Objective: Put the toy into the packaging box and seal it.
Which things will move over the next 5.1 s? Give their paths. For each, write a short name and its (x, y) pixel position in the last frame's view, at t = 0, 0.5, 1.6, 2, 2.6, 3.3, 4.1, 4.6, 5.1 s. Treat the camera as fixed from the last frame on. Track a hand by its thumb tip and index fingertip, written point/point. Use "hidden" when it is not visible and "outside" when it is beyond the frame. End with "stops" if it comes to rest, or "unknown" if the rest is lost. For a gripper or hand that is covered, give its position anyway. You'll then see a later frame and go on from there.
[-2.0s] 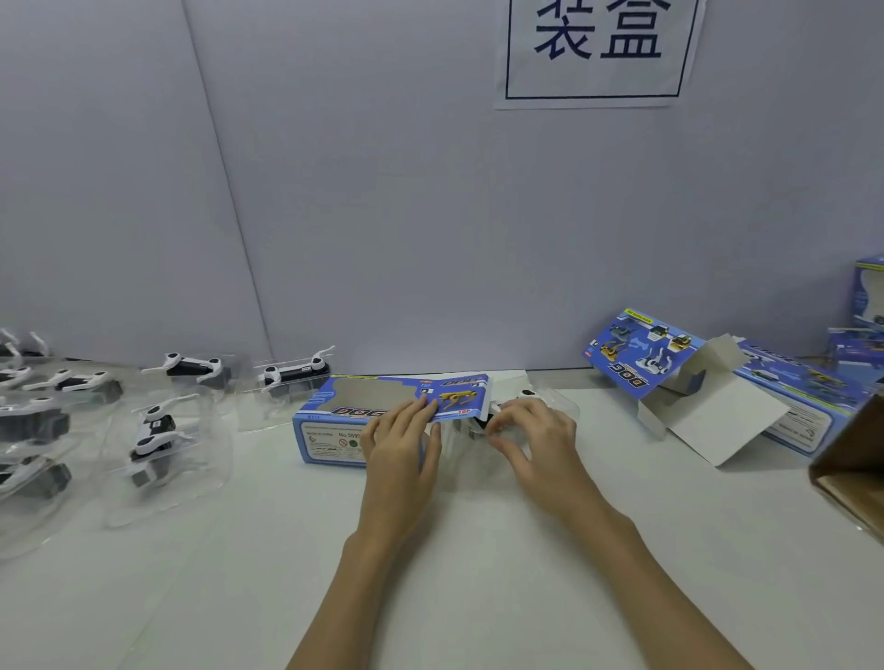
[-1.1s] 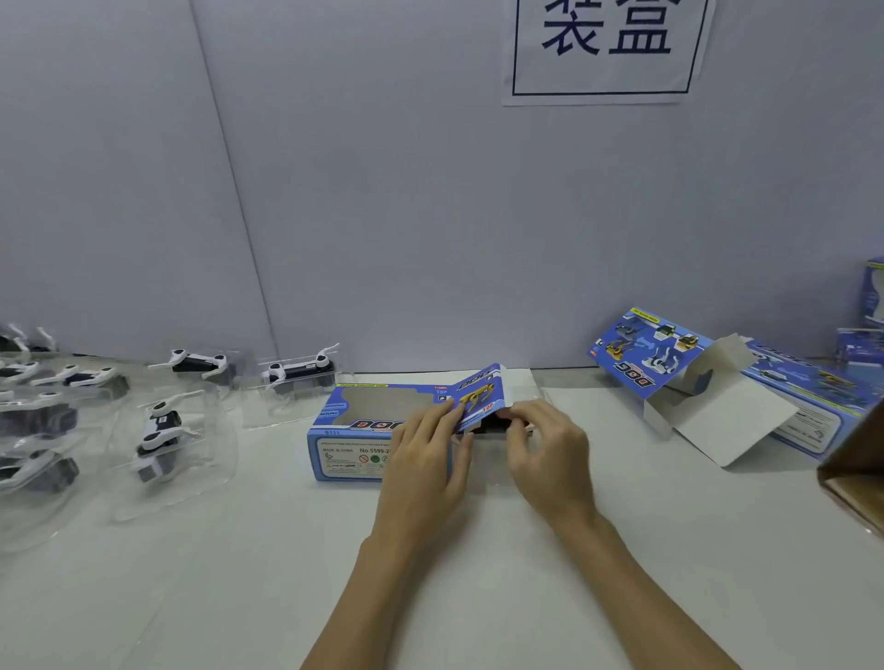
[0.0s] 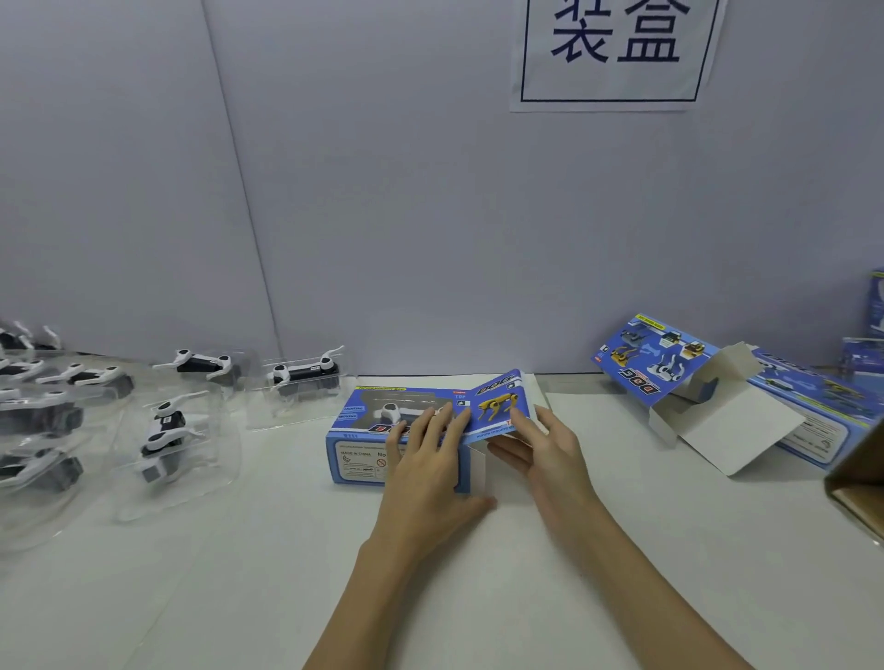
blue DOG toy box: (402, 435) (429, 420) (499, 468) (500, 468) (502, 463) (501, 462) (443, 437) (424, 439) (425, 441)
robot dog toy in clear tray: (401, 416) hidden (493, 402) (491, 397) hidden hidden hidden hidden hidden
left hand: (496, 491)/(468, 403) (473, 433)/(429, 367) (473, 401)/(463, 394) (487, 390)/(447, 368) (471, 393)/(464, 390) (460, 396)/(458, 374) (515, 483)/(468, 375) (512, 471)/(461, 368) (512, 477)/(488, 408)
right hand: (509, 413)/(501, 411) (554, 380)/(554, 358) (548, 377)/(525, 381) (550, 376)/(539, 343) (547, 384)/(530, 373) (546, 386)/(528, 372) (513, 401)/(519, 413) (498, 407)/(501, 365) (501, 409)/(504, 366)

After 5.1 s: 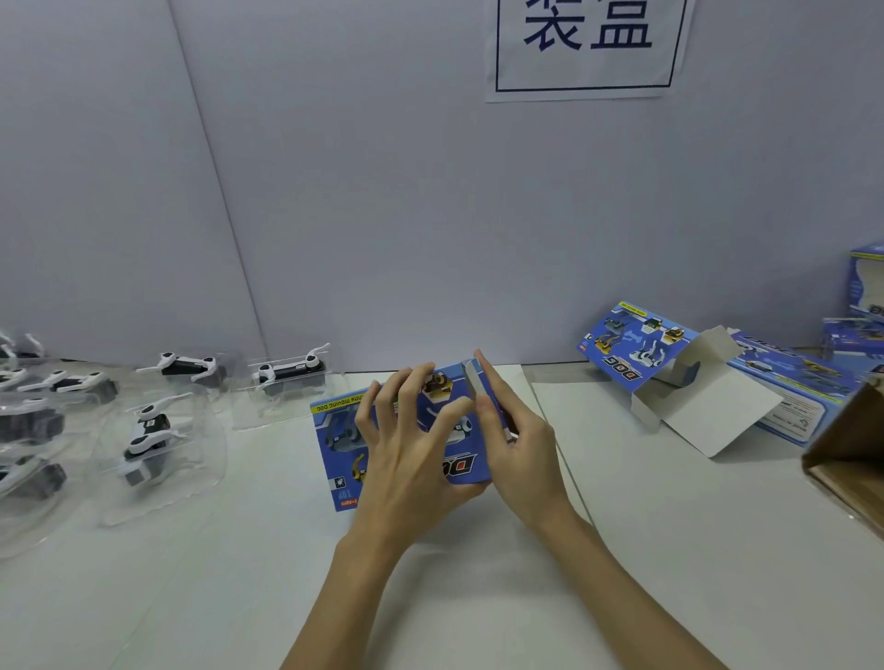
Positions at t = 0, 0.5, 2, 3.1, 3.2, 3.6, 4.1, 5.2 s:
blue DOG toy box: (405, 434) (403, 434) (394, 438) (382, 440) (381, 440) (377, 440) (372, 438) (364, 443)
left hand: (493, 466)/(466, 399) (493, 466)/(476, 405) (481, 478)/(475, 410) (481, 462)/(453, 407) (477, 462)/(451, 406) (481, 453)/(450, 399) (474, 453)/(445, 396) (451, 435)/(403, 353)
right hand: (479, 400)/(482, 357) (480, 394)/(477, 353) (472, 414)/(469, 370) (462, 424)/(457, 383) (463, 423)/(457, 382) (464, 416)/(446, 389) (459, 419)/(447, 381) (439, 431)/(439, 379)

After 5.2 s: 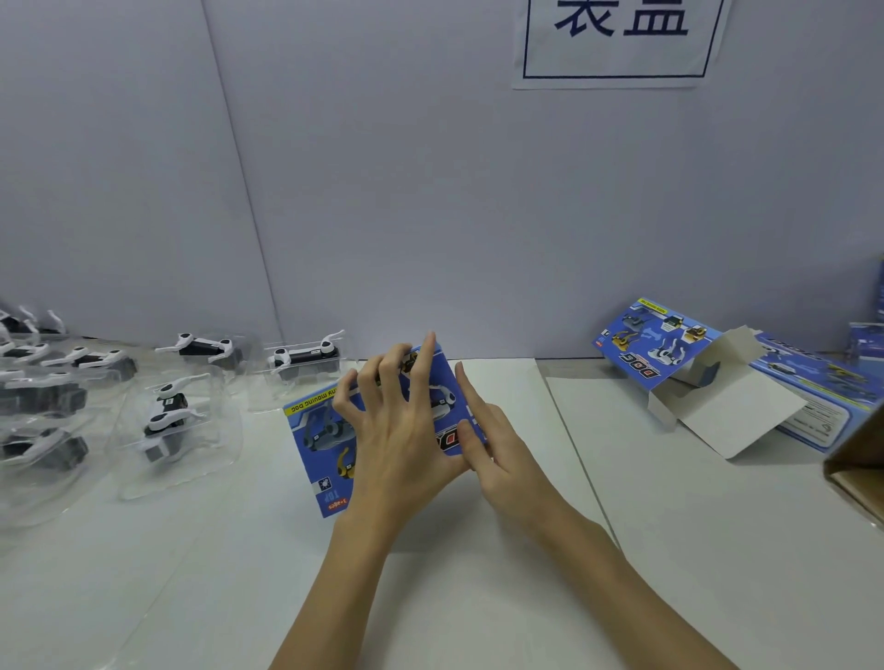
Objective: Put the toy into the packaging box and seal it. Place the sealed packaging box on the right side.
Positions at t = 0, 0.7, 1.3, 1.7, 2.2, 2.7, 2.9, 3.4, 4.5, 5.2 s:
blue DOG toy box: (381, 428) (377, 420) (458, 408) (436, 386) (489, 392) (475, 417) (600, 314) hidden hidden hidden
robot dog toy in clear tray: hidden hidden hidden hidden (494, 388) (479, 409) (603, 302) hidden hidden hidden
blue DOG toy box: (671, 356) (671, 356) (671, 356) (671, 356) (671, 356) (671, 356) (671, 356) (689, 352) (543, 451) (511, 463)
left hand: (468, 425)/(423, 341) (459, 404)/(405, 332) (473, 436)/(407, 386) (394, 369)/(380, 386) (450, 382)/(439, 362) (407, 390)/(433, 392) (375, 383)/(413, 393) (407, 392)/(445, 418) (467, 391)/(472, 382) (478, 394)/(462, 365)
right hand: (456, 420)/(458, 368) (458, 414)/(460, 371) (531, 391)/(525, 375) (464, 411)/(516, 338) (554, 359)/(546, 375) (545, 374)/(543, 391) (677, 317)/(647, 353) (673, 392)/(659, 385) (599, 362)/(590, 363) (549, 355)/(524, 356)

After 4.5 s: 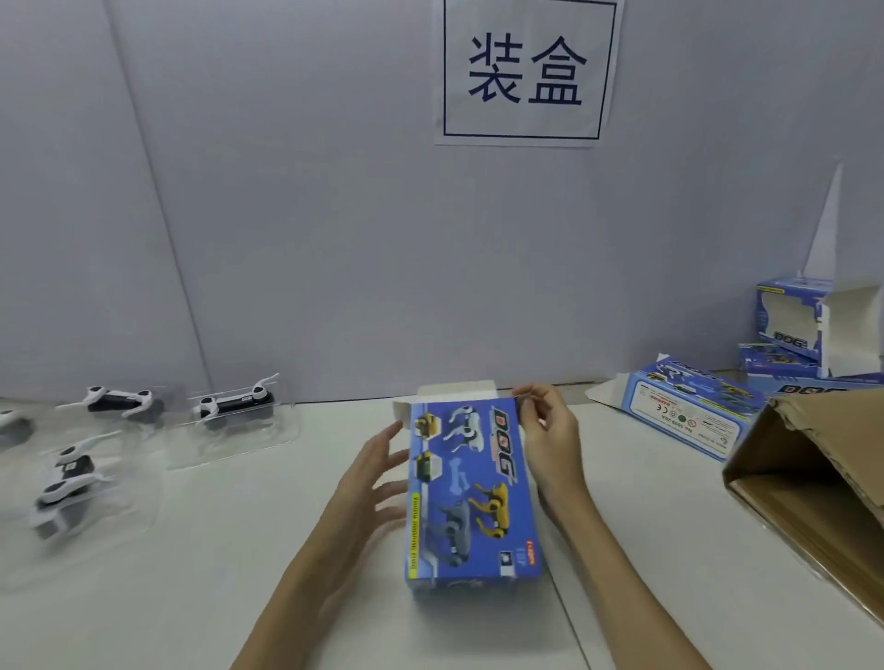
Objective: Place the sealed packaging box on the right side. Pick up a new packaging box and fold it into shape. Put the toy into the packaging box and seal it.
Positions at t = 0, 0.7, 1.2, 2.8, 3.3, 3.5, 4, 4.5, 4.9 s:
blue DOG toy box: (471, 489) (432, 507) (431, 506) hidden hidden hidden (291, 457) (282, 466) (288, 467)
robot dog toy in clear tray: (69, 493) (69, 493) (69, 493) (69, 493) (91, 496) (145, 451) (438, 399) (468, 419) (451, 427)
left hand: (396, 434)/(405, 423) (402, 438)/(389, 409) (397, 415)/(366, 377) unknown
right hand: (523, 396)/(515, 397) (470, 395)/(449, 396) (487, 387)/(476, 372) (145, 508)/(118, 466) (124, 497)/(143, 472) (175, 457)/(193, 432) (447, 425)/(462, 413) (458, 443)/(467, 435) (464, 455)/(440, 441)

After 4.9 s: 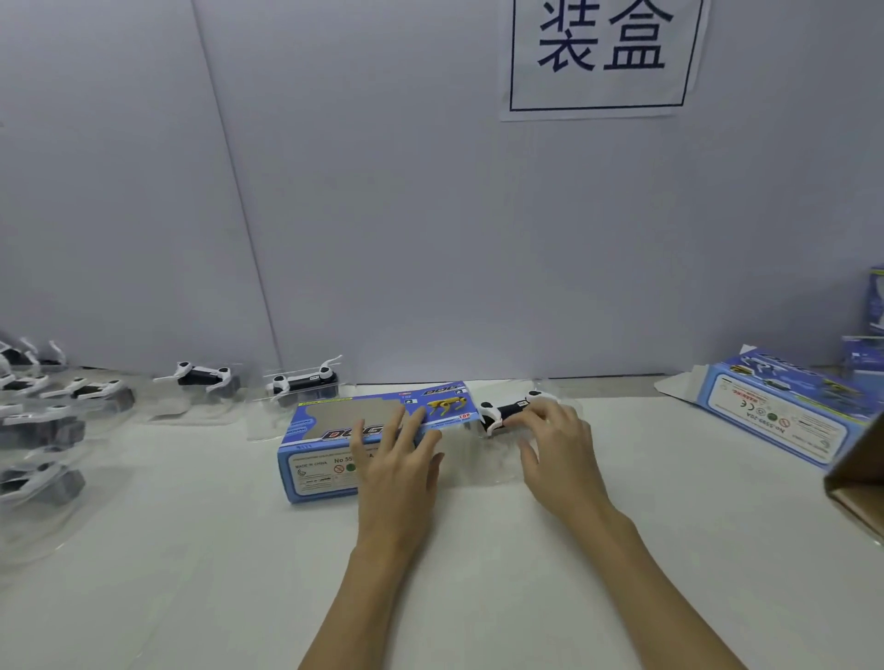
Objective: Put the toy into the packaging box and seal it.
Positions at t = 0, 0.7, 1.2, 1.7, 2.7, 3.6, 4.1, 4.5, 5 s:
blue DOG toy box: (356, 442) (347, 440) (361, 443) (384, 442) (397, 436) (464, 474) (464, 478) stops
robot dog toy in clear tray: (512, 413) (487, 414) (485, 420) (514, 437) (396, 415) (451, 399) (458, 404) stops
left hand: (429, 459)/(431, 447) (414, 442)/(412, 386) (430, 447)/(429, 388) (459, 460)/(464, 412) (464, 472)/(461, 389) (422, 391)/(423, 354) (414, 388)/(450, 397) (417, 405)/(441, 365) (407, 394)/(441, 397)
right hand: (526, 442)/(502, 426) (486, 430)/(494, 429) (463, 440)/(467, 432) (472, 444)/(459, 440) (536, 403)/(512, 394) (517, 385)/(502, 354) (505, 378)/(483, 385) (512, 378)/(481, 368) (513, 372)/(479, 385)

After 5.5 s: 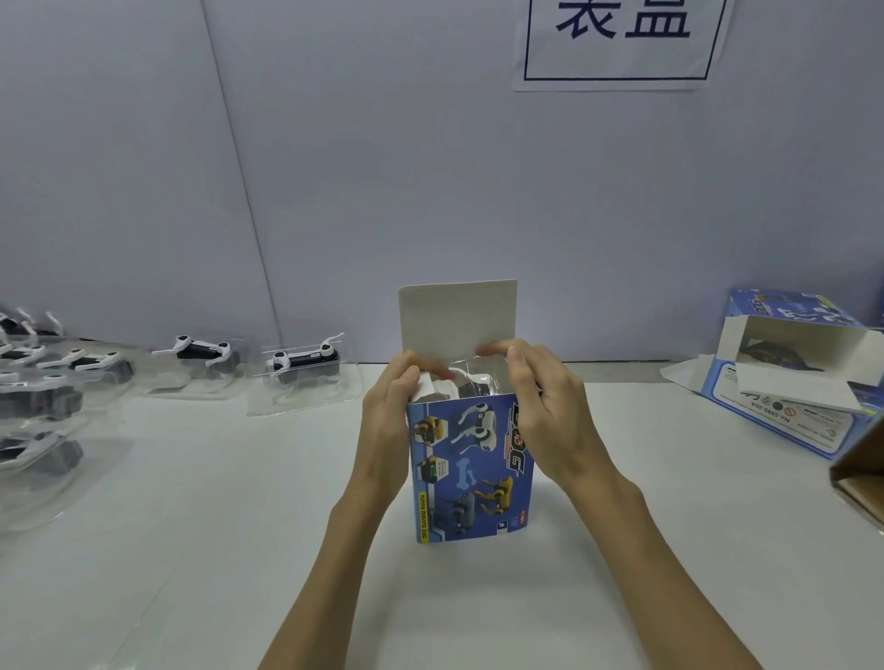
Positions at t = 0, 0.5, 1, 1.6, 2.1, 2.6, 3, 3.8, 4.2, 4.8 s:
blue DOG toy box: (471, 460) (474, 459) (472, 459) (473, 452) (472, 450) (487, 434) (414, 399) (415, 440) stops
left hand: (413, 363)/(444, 377) (407, 343)/(453, 362) (420, 381)/(448, 364) (389, 367)/(428, 373) (418, 379)/(433, 370) (443, 386)/(408, 362) (483, 429)/(434, 343) (505, 473)/(458, 370) (506, 466)/(452, 360) (510, 468)/(470, 370)
right hand: (513, 351)/(484, 353) (502, 336)/(481, 367) (513, 365)/(500, 348) (527, 354)/(495, 358) (532, 357)/(499, 361) (554, 361)/(524, 357) (488, 369)/(497, 375) (484, 390)/(480, 373) (492, 388)/(486, 356) (492, 393)/(482, 358)

